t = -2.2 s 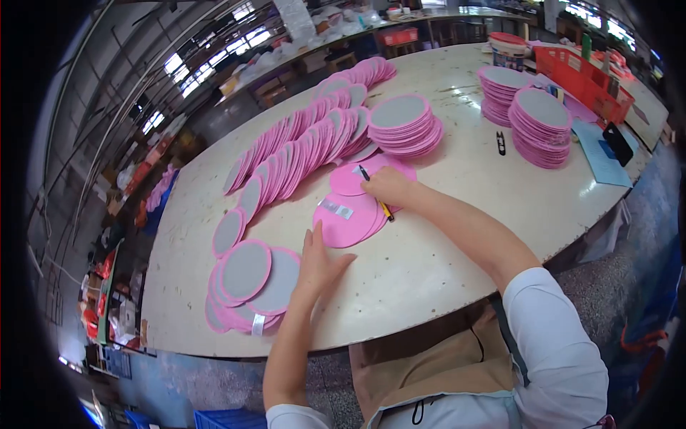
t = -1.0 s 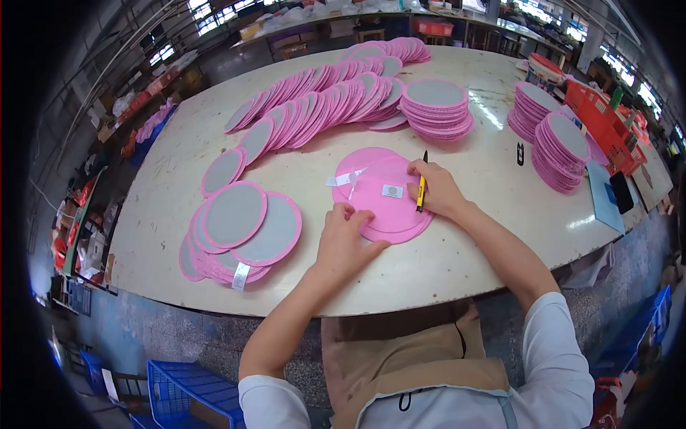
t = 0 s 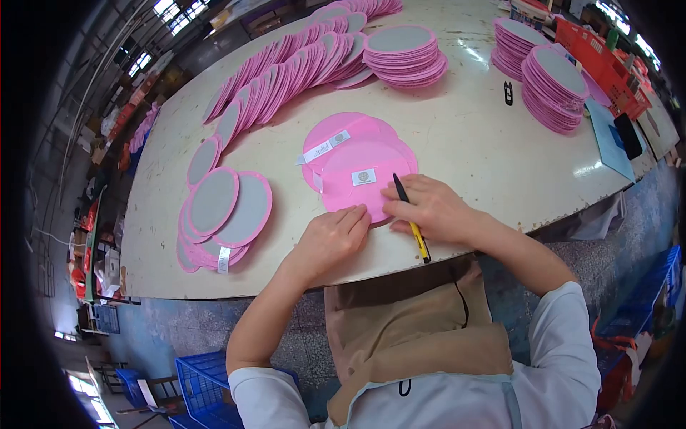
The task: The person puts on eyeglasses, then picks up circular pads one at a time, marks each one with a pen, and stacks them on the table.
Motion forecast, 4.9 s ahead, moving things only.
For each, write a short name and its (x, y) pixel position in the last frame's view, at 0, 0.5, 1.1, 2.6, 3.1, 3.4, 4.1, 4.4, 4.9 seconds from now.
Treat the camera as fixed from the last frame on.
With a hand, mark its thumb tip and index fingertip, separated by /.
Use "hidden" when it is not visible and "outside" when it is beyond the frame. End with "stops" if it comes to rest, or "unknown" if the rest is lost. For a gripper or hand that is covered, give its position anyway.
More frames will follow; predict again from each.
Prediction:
yellow and black pen: (413, 220) (412, 217) (411, 219) (427, 247) (460, 225) (458, 228) (269, 234) (264, 216) (260, 234)
round pink and grey pad: (364, 182) (365, 179) (364, 175) (389, 287) (352, 232) (228, 133) (225, 215) (211, 225) (206, 234)
left hand: (361, 229)/(365, 217) (362, 221)/(361, 208) (360, 218)/(365, 204) (372, 245)/(376, 247) (320, 198)/(327, 197) (192, 143)/(198, 137) (191, 204)/(190, 198) (219, 256)/(219, 253) (210, 264)/(209, 256)
right hand: (396, 215)/(390, 202) (401, 210)/(397, 201) (399, 207)/(398, 204) (398, 251)/(401, 247) (431, 224)/(435, 220) (432, 226)/(437, 222) (265, 241)/(241, 233) (262, 215)/(239, 214) (256, 234)/(236, 231)

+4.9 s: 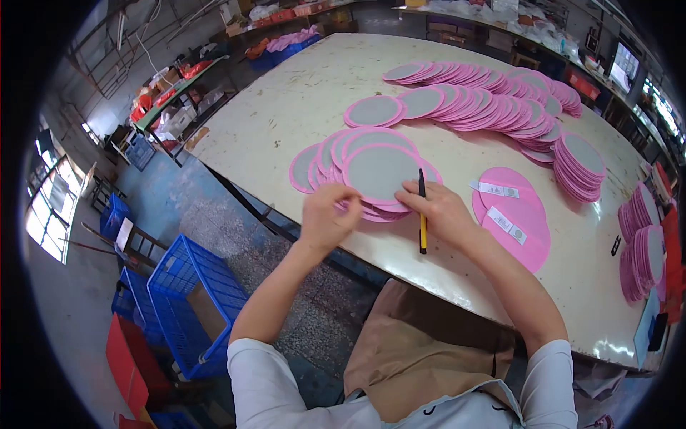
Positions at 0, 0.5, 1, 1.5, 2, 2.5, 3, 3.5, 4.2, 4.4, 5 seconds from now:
yellow and black pen: (422, 212) (421, 203) (385, 169) (500, 254) (531, 290) (549, 279) (603, 318) (542, 310) (534, 312) (557, 310) (554, 310)
round pink and grey pad: (384, 174) (372, 180) (348, 169) (370, 162) (384, 167) (384, 167) (384, 167) (384, 167) (384, 167) (384, 167) hidden
round pink and grey pad: (518, 233) (518, 233) (518, 233) (518, 233) (521, 235) (535, 229) (562, 267) (497, 325) (492, 325) (477, 263) (409, 173)
pile of pink and grey pads: (343, 163) (362, 165) (360, 161) (395, 171) (465, 188) stops
left hand: (353, 199)/(357, 191) (334, 125)/(320, 133) (337, 137)/(326, 140) (375, 133)/(367, 116) (503, 264)/(512, 256) (509, 256)/(522, 253) (538, 267)/(553, 266) (501, 283)/(499, 285) (497, 286)/(496, 289) (469, 208)/(471, 207) (494, 237)/(508, 231)
right hand: (417, 209)/(403, 193) (402, 223)/(401, 180) (376, 209)/(373, 149) (480, 269)/(491, 236) (531, 281)/(532, 271) (543, 272)/(549, 265) (591, 300)/(596, 287) (524, 303)/(525, 295) (515, 302)/(521, 303) (536, 299)/(541, 300) (535, 300)/(540, 302)

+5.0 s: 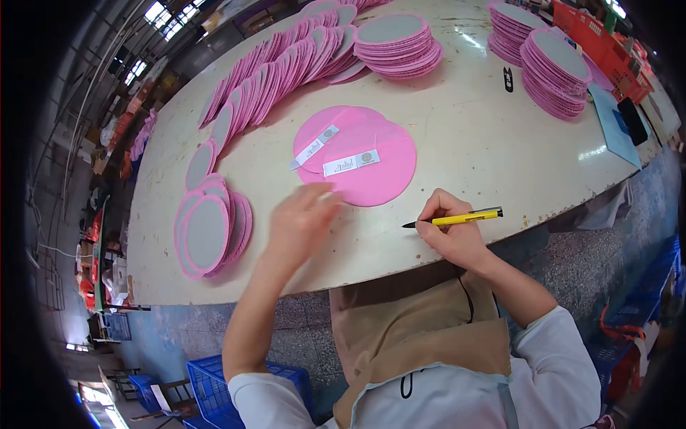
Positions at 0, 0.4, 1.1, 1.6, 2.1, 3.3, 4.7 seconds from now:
yellow and black pen: (454, 219) (457, 220) (464, 232) (423, 232) (421, 236) hidden (432, 227)
round pink and grey pad: (368, 163) (370, 162) (363, 217) (390, 281) (388, 282) (210, 244) hidden
round pink and grey pad: hidden hidden (366, 156) (366, 156) (366, 156) (371, 153) (398, 282)
left hand: (326, 206)/(332, 190) (364, 209)/(366, 198) (319, 187)/(324, 177) (366, 239)/(372, 242) unknown
right hand: (420, 227)/(426, 225) (421, 228)/(428, 225) (422, 236)/(428, 233) (392, 241)/(398, 237) (392, 242)/(398, 239) unknown

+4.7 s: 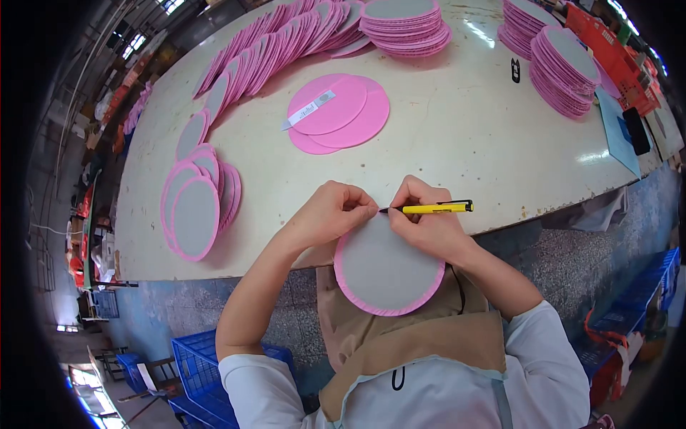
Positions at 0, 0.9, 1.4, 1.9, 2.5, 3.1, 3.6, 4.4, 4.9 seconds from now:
yellow and black pen: (429, 208) (446, 202) (446, 204) (464, 210) (493, 220) (428, 218) (425, 219) (438, 210) (436, 214)
round pink and grey pad: (389, 264) (194, 198) (193, 211) (193, 211) (193, 211) (193, 211) (193, 211) hidden hidden
round pink and grey pad: (327, 104) (327, 104) (327, 98) (330, 101) (367, 187) (387, 270) (387, 269) (187, 218) (187, 218)
round pink and grey pad: (367, 118) (367, 118) (367, 118) (367, 118) (367, 118) (367, 118) (367, 118) (367, 118) (347, 98)
left hand: (367, 213)/(368, 218) (169, 164)/(174, 160) (340, 128)/(336, 127) (321, 139)/(324, 129) (329, 214)/(342, 200) (365, 223)/(368, 226) (364, 223)/(368, 226) (290, 162)/(298, 146) (337, 150)/(340, 142)
right hand: (395, 216)/(400, 213) (412, 209)/(418, 208) (411, 211)/(417, 209) unknown

